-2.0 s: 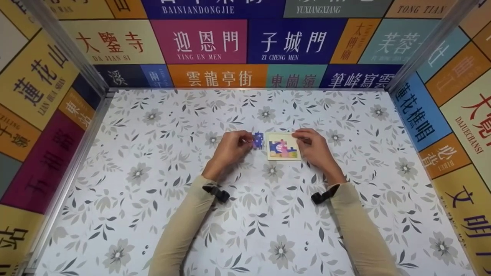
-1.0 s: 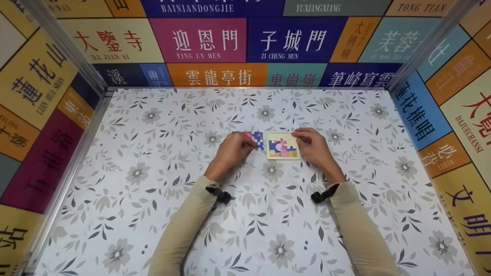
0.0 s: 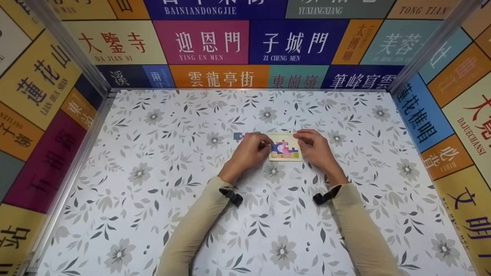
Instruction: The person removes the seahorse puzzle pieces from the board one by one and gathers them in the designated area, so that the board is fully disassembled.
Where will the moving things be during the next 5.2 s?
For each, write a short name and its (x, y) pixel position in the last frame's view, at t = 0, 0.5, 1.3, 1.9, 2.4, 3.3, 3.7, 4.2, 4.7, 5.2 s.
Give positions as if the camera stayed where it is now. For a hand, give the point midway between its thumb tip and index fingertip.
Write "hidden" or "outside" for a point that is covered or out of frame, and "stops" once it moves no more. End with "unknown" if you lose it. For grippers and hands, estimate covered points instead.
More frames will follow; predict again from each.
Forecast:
pink seahorse body puzzle piece: (284, 146) (284, 146) (284, 146) (284, 146) (284, 146) (285, 146) (284, 146) (284, 146) (281, 142) (264, 136)
left hand: (275, 143) (288, 143) (287, 144) (288, 142) (287, 141) (288, 141) (287, 142) (288, 141) (284, 135) (269, 131)

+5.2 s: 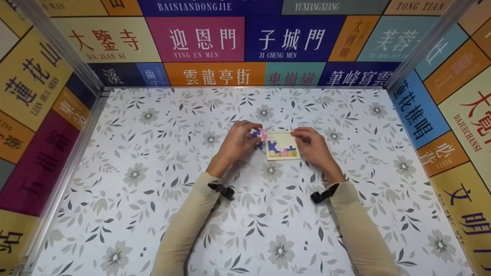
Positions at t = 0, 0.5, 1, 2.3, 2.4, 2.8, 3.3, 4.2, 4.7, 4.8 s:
pink seahorse body puzzle piece: (261, 135) (251, 141) (248, 146) (248, 146) (248, 146) hidden hidden hidden hidden hidden
left hand: (266, 130) (253, 135) (250, 142) (249, 143) (250, 143) (258, 143) (270, 143) (276, 143) stops

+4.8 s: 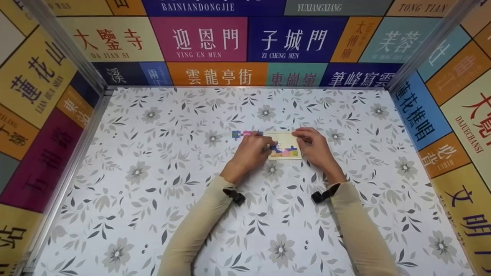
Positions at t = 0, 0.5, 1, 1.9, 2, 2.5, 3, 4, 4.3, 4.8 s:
blue and white puzzle piece: (274, 146) (274, 146) (274, 144) (274, 143) (275, 144) (276, 146) (275, 146) (274, 146) (262, 141) (249, 140)
left hand: (278, 143) (278, 145) (278, 141) (279, 141) (279, 142) (283, 144) (283, 144) (279, 143) (271, 137) (252, 135)

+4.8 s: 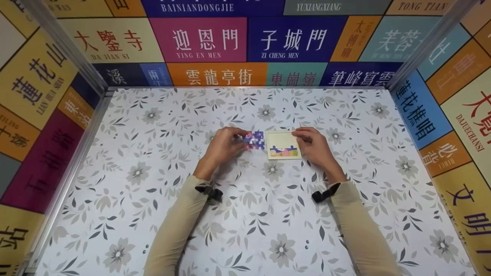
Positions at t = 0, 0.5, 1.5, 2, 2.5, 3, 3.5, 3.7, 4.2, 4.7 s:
blue and white puzzle piece: (249, 140) (239, 144) stops
left hand: (252, 135) (242, 140) (239, 138) (245, 137) (271, 144) (293, 146) stops

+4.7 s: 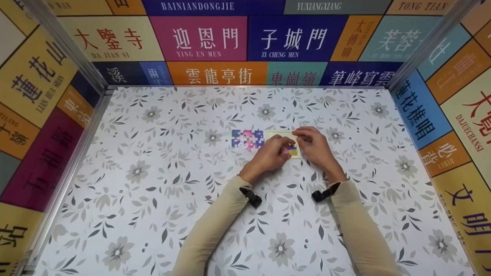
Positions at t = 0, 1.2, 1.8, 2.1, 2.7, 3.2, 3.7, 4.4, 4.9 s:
green and blue corner puzzle piece: (293, 151) (293, 151) (293, 150) (294, 150) (293, 149) (280, 144) (265, 146) (261, 153) (261, 154)
left hand: (295, 145) (296, 145) (296, 145) (297, 146) (296, 145) (284, 141) (269, 143) (264, 151) (264, 152)

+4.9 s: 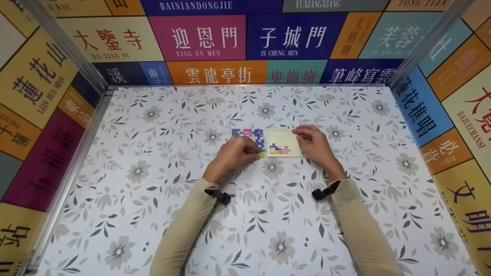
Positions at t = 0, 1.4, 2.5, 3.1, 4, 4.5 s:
pink and orange puzzle piece: (284, 150) (284, 150) (285, 150) (284, 150) (277, 143) (268, 141)
left hand: (264, 151) (287, 145) (288, 143) (288, 145) (282, 140) (272, 138)

